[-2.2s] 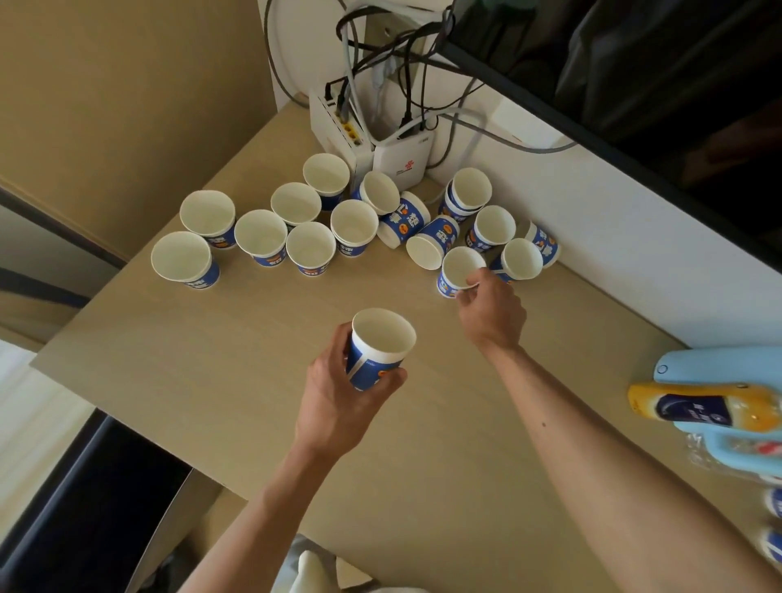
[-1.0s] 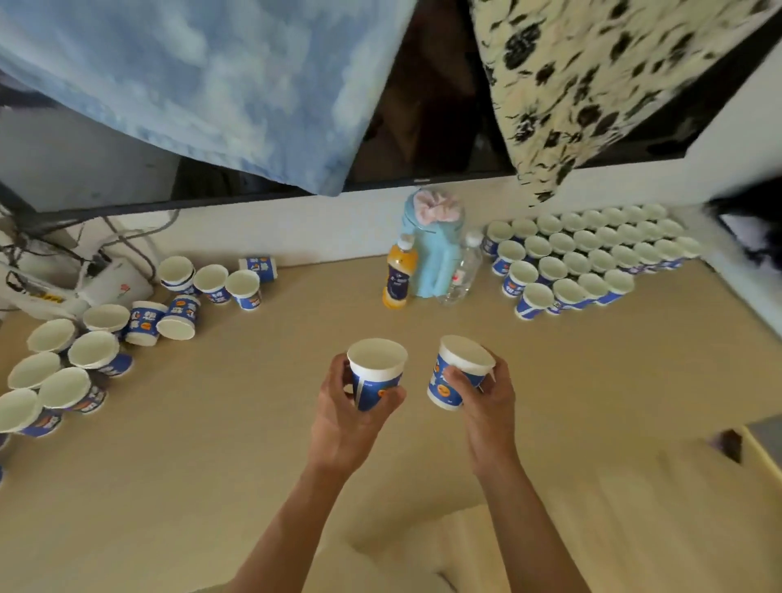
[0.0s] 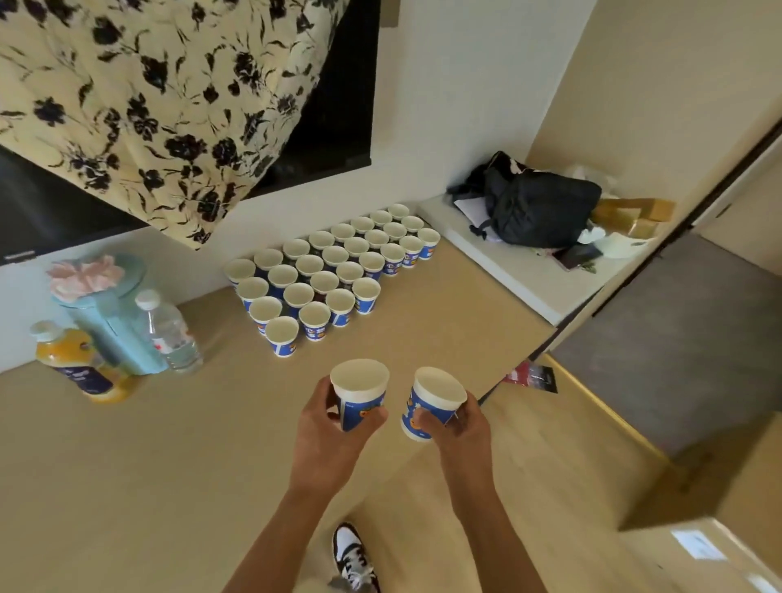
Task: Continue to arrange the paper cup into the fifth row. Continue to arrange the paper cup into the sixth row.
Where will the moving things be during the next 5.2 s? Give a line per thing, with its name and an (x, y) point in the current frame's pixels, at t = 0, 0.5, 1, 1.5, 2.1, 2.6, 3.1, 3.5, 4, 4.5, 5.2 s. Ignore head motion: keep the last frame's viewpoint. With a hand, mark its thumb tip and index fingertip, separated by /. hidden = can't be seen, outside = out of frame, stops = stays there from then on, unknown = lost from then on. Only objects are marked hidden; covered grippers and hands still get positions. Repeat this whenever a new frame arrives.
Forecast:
blue and white paper cup: (359, 391) (378, 299) (397, 268) (419, 275) (424, 267) (426, 265) (444, 253) (426, 266) (409, 271) stops
blue and white paper cup: (433, 402) (433, 316) (409, 280) (394, 288) (383, 288) stops
left hand: (382, 413)/(363, 383) (398, 315)/(380, 298) (419, 271)/(392, 267) (437, 280)/(412, 273) (442, 273)/(416, 264) (443, 273)/(416, 262) (453, 266)/(428, 253) (452, 279)/(431, 268) (442, 281)/(425, 272) (436, 283)/(421, 275) (380, 320)/(356, 319)
right hand: (416, 419)/(438, 384) (421, 320)/(434, 302) (409, 284)/(409, 273) (399, 298)/(399, 282) (388, 297)/(385, 276) (405, 283)/(407, 265) (455, 248)/(425, 253) (427, 278)/(422, 263) (410, 284)/(405, 266) (416, 294)/(417, 275) (356, 313)/(343, 295)

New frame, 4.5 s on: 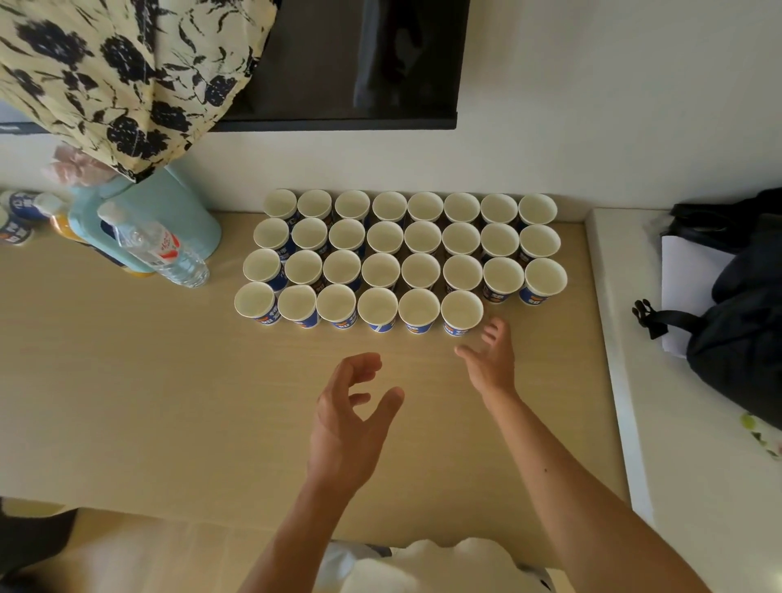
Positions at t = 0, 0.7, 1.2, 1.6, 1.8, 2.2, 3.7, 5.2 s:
left hand: (395, 390)/(380, 363) (114, 438)/(103, 410) outside outside outside outside outside outside
right hand: (454, 349)/(485, 321) (195, 373)/(209, 336) outside outside outside outside outside outside

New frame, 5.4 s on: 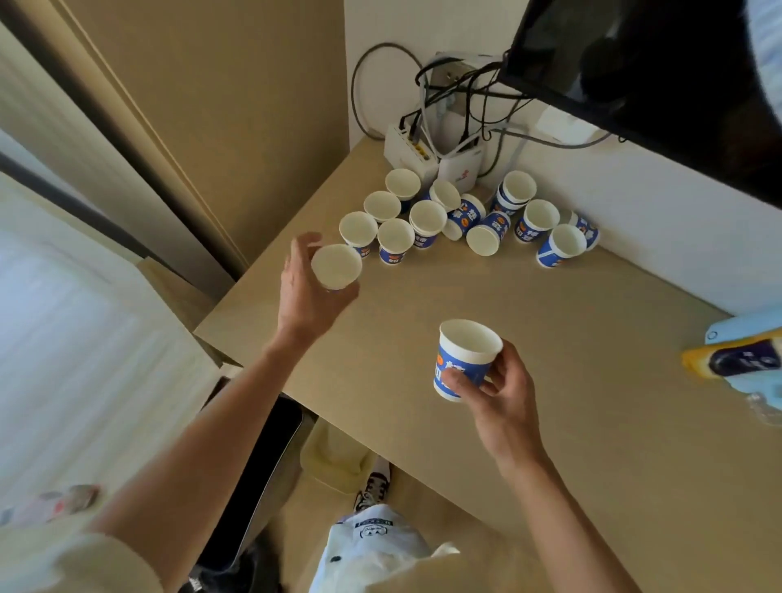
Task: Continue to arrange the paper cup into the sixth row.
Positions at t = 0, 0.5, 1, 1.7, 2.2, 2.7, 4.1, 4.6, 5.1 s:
blue and white paper cup: (464, 358) (690, 511) outside outside outside outside outside outside outside
blue and white paper cup: (336, 268) (604, 454) outside outside outside outside outside outside outside
left hand: (357, 284)/(320, 242) (639, 491)/(585, 399) outside outside outside outside outside outside outside
right hand: (445, 375)/(466, 340) (664, 530)/(688, 475) outside outside outside outside outside outside outside

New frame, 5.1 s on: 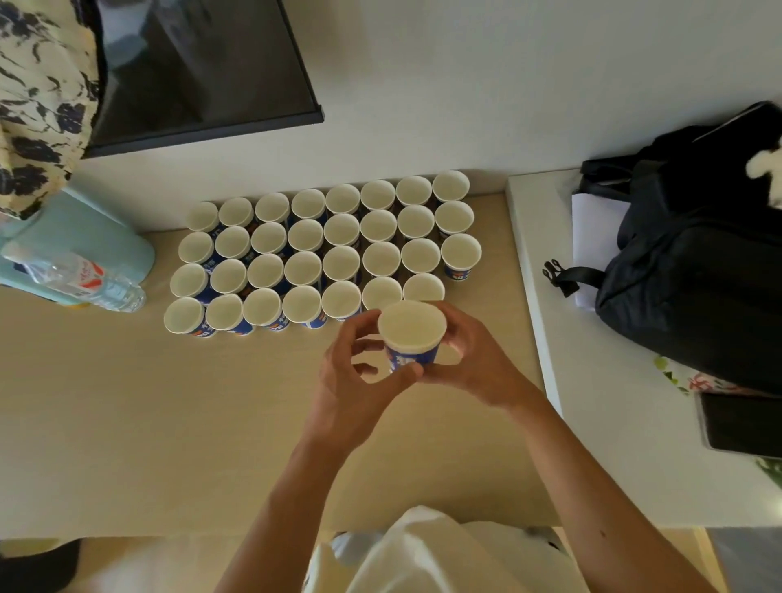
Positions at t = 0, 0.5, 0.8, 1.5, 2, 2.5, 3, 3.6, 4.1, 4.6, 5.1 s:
blue and white paper cup: (412, 335) (472, 292) stops
left hand: (419, 368)/(386, 315) (403, 371)/(378, 339) (383, 371)/(367, 346) (367, 375)/(355, 354) (176, 461)/(189, 425) outside outside outside outside outside outside
right hand: (408, 371)/(413, 308) (457, 316)/(478, 284) (454, 316)/(475, 287) (456, 351)/(484, 320) (248, 395)/(254, 339) outside outside outside outside outside outside

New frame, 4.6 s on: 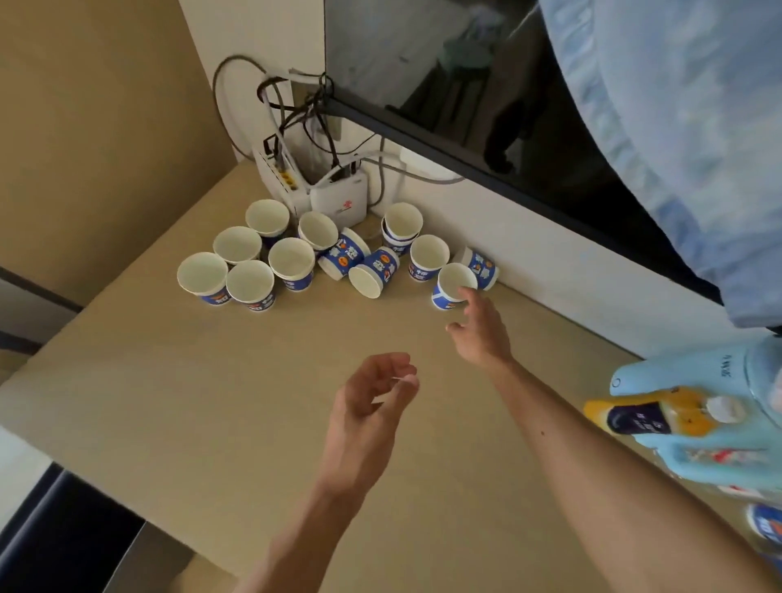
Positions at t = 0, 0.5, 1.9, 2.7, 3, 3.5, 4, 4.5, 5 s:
blue and white paper cup: (453, 286) (440, 312) (380, 370) outside outside outside outside outside outside
blue and white paper cup: (479, 269) (479, 269) (463, 309) outside outside outside outside outside outside
left hand: (413, 380)/(417, 366) (418, 369)/(395, 333) (405, 391)/(383, 361) outside outside outside outside outside outside
right hand: (451, 326)/(461, 293) (459, 321)/(458, 322) (447, 327)/(473, 303) outside outside outside outside outside outside

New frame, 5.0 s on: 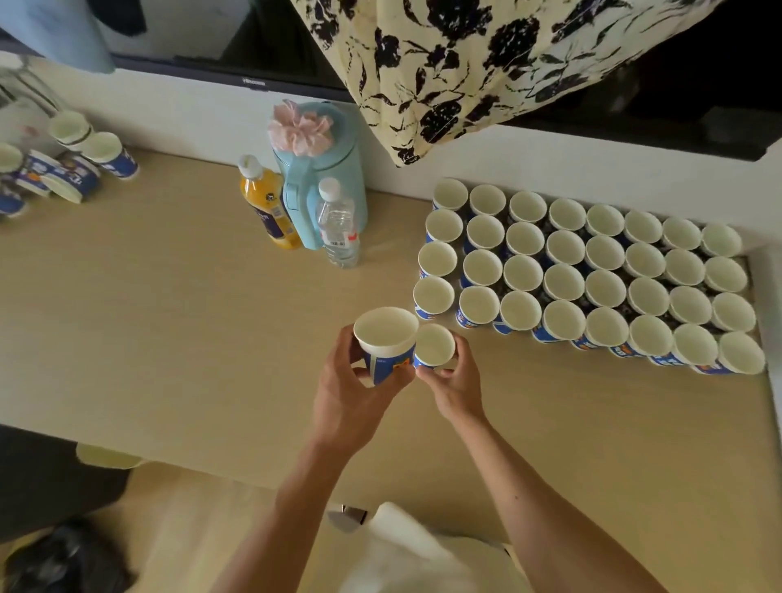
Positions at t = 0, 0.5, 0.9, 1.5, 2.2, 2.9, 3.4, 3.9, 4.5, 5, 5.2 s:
blue and white paper cup: (386, 341) (371, 346) (382, 354) (477, 370) (474, 348) (474, 345) (474, 345) (474, 345) (474, 345) hidden hidden
left hand: (411, 370)/(386, 332) (395, 373)/(373, 336) (404, 381)/(385, 342) (474, 414)/(453, 348) (434, 419)/(405, 355) (436, 419)/(406, 363) (371, 409)/(354, 378) (101, 535)/(94, 508) outside outside outside
right hand: (418, 367)/(440, 336) (414, 357)/(435, 325) (433, 369)/(461, 336) (468, 395)/(471, 345) (457, 369)/(478, 345) (464, 377)/(484, 344) (422, 390)/(441, 363) (163, 481)/(195, 423) (30, 434)/(47, 390) outside outside

